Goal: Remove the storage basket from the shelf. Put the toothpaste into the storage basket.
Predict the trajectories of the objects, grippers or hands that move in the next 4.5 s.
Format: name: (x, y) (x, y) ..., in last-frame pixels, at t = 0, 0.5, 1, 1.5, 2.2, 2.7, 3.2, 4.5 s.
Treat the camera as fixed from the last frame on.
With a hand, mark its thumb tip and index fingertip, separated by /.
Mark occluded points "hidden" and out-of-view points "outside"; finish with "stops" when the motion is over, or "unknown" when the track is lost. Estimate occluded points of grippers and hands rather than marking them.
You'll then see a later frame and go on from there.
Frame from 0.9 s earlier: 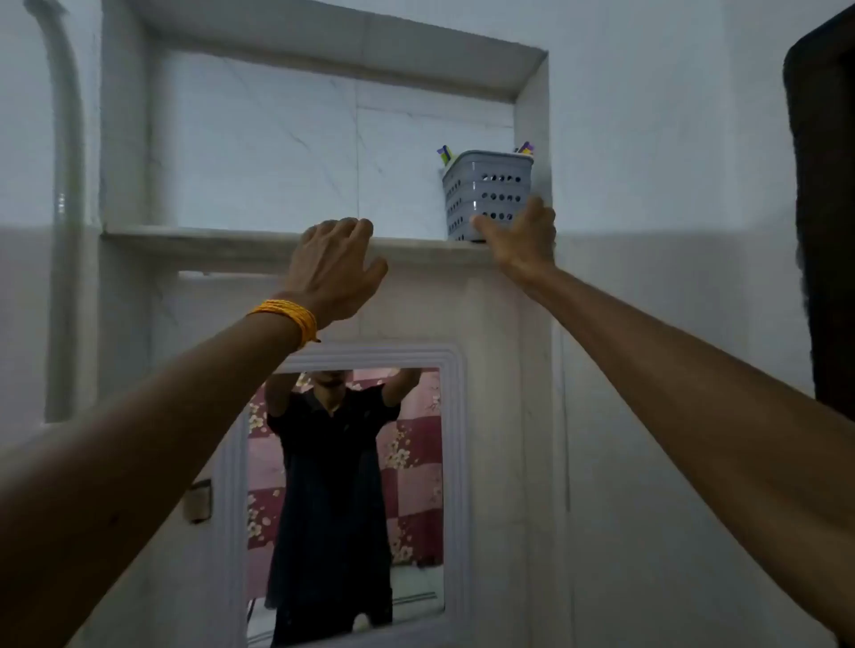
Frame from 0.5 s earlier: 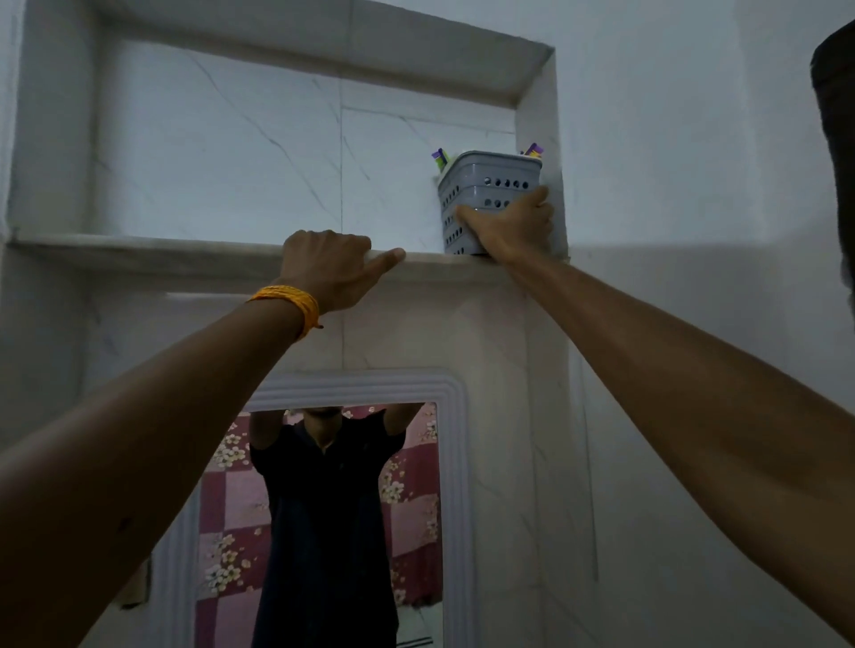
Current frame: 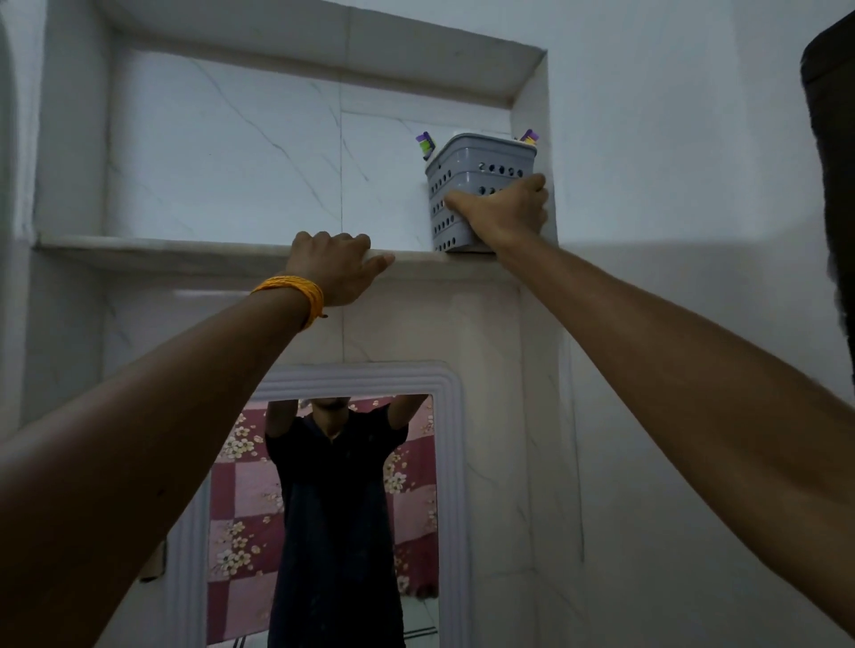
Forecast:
gray perforated storage basket: (481, 192) (489, 293) outside outside outside outside outside outside
left hand: (388, 253)/(353, 257) (361, 354)/(343, 318) outside outside outside outside outside outside
right hand: (444, 196)/(521, 186) (451, 313)/(533, 270) outside outside outside outside outside outside

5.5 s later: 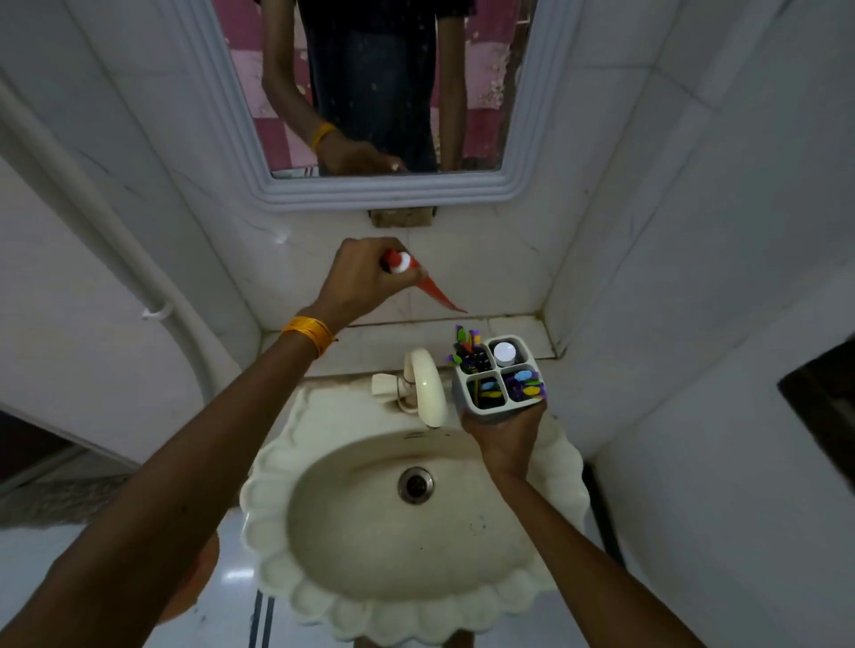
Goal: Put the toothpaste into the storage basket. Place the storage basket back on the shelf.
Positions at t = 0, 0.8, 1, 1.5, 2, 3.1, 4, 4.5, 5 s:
gray perforated storage basket: (498, 378) (503, 379) (501, 379) (508, 379) (506, 379) (559, 192) hidden hidden hidden
purple and red toothpaste tube with white cap: (505, 354) (510, 353) (509, 353) (507, 353) (503, 353) (580, 94) hidden hidden hidden
red toothpaste tube with red cap: (423, 281) (492, 372) (495, 355) (495, 382) (495, 394) (564, 124) hidden hidden hidden
left hand: (422, 272)/(407, 267) (505, 338)/(478, 340) (498, 323)/(475, 330) (509, 354)/(482, 353) (496, 382)/(475, 342) (387, 112)/(370, 102) unknown
right hand: (459, 418)/(518, 381) (456, 416)/(518, 379) (456, 414)/(516, 377) (454, 413)/(523, 380) (457, 418)/(516, 382) (516, 208)/(604, 168) unknown

